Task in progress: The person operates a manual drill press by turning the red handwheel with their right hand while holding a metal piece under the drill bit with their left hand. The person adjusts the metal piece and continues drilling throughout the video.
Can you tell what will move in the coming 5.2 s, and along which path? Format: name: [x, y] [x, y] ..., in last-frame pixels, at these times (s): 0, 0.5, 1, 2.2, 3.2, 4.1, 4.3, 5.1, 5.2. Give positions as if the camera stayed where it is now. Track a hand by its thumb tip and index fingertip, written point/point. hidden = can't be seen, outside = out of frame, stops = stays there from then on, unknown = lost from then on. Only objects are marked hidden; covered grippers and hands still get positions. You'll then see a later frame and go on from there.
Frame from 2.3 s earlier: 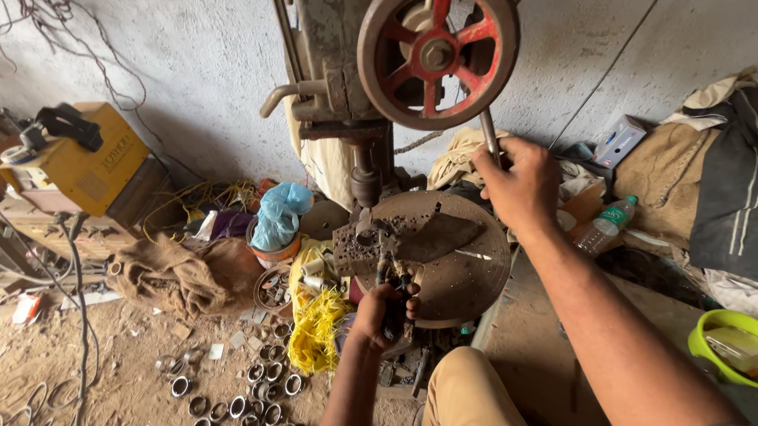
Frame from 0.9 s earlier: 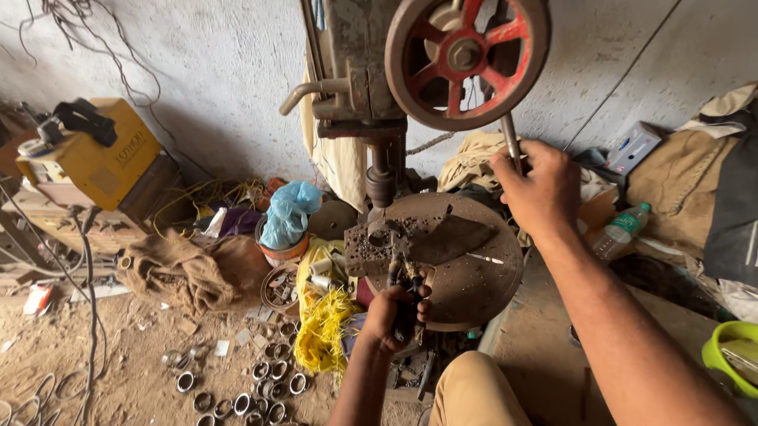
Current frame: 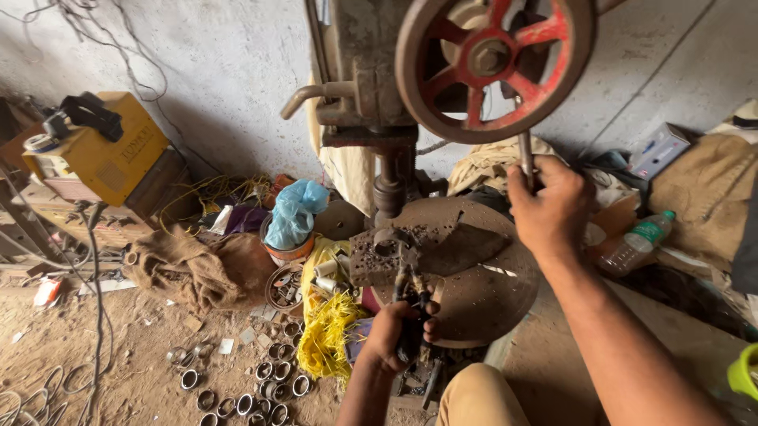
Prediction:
left hand: [416, 307]/[426, 292] [415, 307]/[425, 292] [415, 302]/[427, 295] [414, 314]/[425, 294] [412, 314]/[425, 292] [410, 312]/[422, 305] [408, 314]/[420, 306] [413, 302]/[427, 302] [413, 300]/[429, 302]
right hand: [511, 165]/[517, 174] [512, 167]/[517, 178] [517, 171]/[528, 166] [513, 170]/[514, 166] [511, 171]/[514, 167] [507, 174]/[510, 175] [508, 175]/[509, 175] [518, 181]/[512, 180] [517, 179]/[510, 179]

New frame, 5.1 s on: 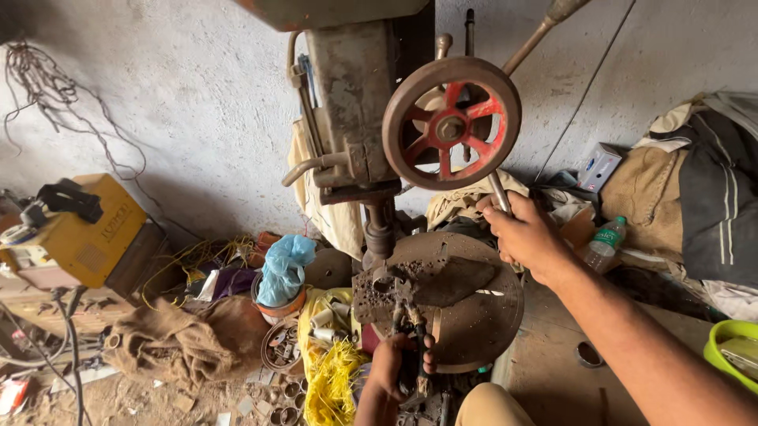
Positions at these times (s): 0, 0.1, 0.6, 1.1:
metal drill press feed lever: [499, 191] [497, 191] [480, 189] [510, 160]
right hand: [487, 212]/[482, 211] [485, 211]/[479, 211] [467, 197]/[470, 190] [525, 183]/[530, 146]

